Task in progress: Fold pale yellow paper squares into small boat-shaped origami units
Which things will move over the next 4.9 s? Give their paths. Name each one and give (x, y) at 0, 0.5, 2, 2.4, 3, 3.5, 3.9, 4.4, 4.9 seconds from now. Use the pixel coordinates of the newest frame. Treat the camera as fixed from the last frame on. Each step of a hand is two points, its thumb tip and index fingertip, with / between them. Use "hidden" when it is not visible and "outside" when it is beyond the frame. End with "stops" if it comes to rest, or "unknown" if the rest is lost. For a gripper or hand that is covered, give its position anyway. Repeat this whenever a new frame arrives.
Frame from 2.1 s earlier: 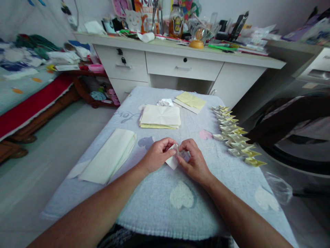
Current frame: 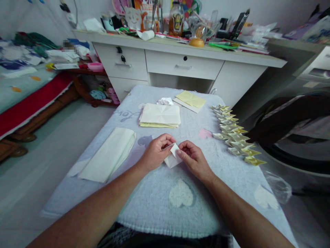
left hand: (176, 147)/(175, 144) (178, 149)/(176, 148) (172, 149)/(176, 143) (172, 150)/(176, 142) (177, 148)/(174, 145) (178, 149)/(175, 150) (176, 147)/(175, 150) (177, 148)/(175, 152) (174, 144)/(171, 147)
right hand: (178, 151)/(179, 152) (177, 152)/(182, 155) (177, 158)/(176, 158) (176, 157)/(178, 157) (178, 151)/(182, 156) (179, 151)/(180, 156) (178, 152)/(180, 156) (177, 152)/(179, 156) (181, 148)/(184, 153)

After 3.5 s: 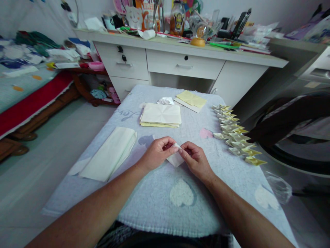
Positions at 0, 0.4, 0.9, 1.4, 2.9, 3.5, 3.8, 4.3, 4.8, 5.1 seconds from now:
small pale origami paper: (174, 156) (174, 157) (174, 158) (175, 154) (179, 152) stops
left hand: (179, 148)/(176, 150) (177, 147)/(176, 150) (177, 148)/(175, 151) (174, 143)/(172, 146) (174, 158)/(180, 153) (177, 160)/(182, 156) stops
right hand: (179, 150)/(181, 155) (178, 151)/(180, 156) (178, 152)/(180, 156) (182, 148)/(184, 153) (183, 149)/(185, 143) (182, 144)/(187, 142) (185, 142)/(189, 140) (184, 155)/(189, 141) (185, 151)/(190, 140) (184, 144)/(191, 139)

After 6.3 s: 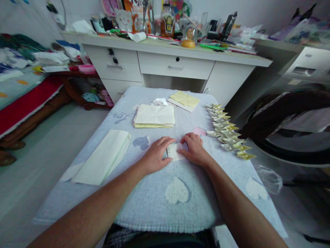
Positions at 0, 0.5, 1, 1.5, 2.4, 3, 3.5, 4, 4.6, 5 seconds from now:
small pale origami paper: (175, 152) (175, 152) (175, 154) (175, 145) (173, 149) (173, 150) stops
left hand: (170, 159)/(177, 141) (170, 150)/(171, 148) (172, 149)/(170, 153) (166, 143)/(168, 143) (166, 146)/(170, 146) (168, 154)/(169, 154) (167, 150)/(167, 153) (166, 150)/(166, 152) stops
right hand: (178, 150)/(181, 143) (179, 147)/(181, 142) (178, 145)/(179, 151) (182, 151)/(179, 137) (181, 155)/(177, 152) (179, 153)/(177, 153) (178, 151)/(180, 152) (179, 148)/(180, 150) stops

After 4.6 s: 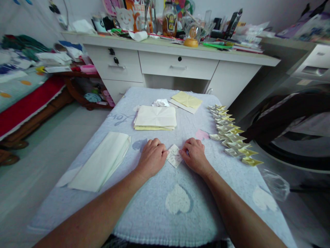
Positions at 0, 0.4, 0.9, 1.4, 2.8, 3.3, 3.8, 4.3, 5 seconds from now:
left hand: (167, 151)/(165, 154) (167, 151)/(164, 155) (167, 152)/(172, 146) (168, 153)/(175, 148) (168, 153)/(175, 147) (168, 153)/(175, 148) (163, 152)/(168, 142) (168, 150)/(167, 146) (171, 153)/(173, 148)
right hand: (181, 150)/(183, 154) (180, 151)/(183, 154) (181, 151)/(183, 154) (181, 150)/(184, 154) (182, 151)/(188, 142) (179, 150)/(178, 149) (173, 153)/(175, 152) (173, 152)/(175, 151) (176, 153)/(177, 152)

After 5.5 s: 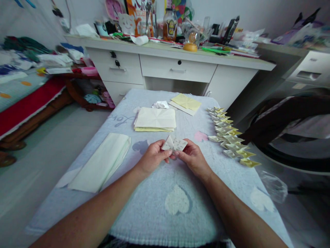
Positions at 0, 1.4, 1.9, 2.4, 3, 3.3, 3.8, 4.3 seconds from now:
small pale origami paper: (174, 145) (171, 154) (171, 153) (171, 153) (173, 153) (175, 153) (173, 154) (171, 154)
left hand: (174, 151)/(173, 147) (168, 157)/(165, 160) (166, 154)/(164, 158) (166, 154)/(162, 157) (172, 155)/(174, 155) (172, 156)/(175, 153) (172, 155)/(174, 153) (169, 155)/(171, 150)
right hand: (176, 153)/(178, 149) (177, 156)/(178, 157) (177, 154)/(180, 157) (176, 154)/(181, 156) (177, 153)/(180, 156) (183, 151)/(185, 154) (175, 153)/(176, 153) (174, 153)/(176, 153)

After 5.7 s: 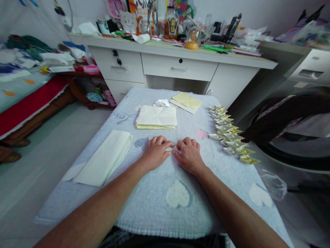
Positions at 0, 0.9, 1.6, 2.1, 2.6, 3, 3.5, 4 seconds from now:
left hand: (170, 153)/(173, 147) (170, 152)/(173, 147) (166, 152)/(169, 144) (169, 149)/(171, 139) (173, 152)/(175, 147) stops

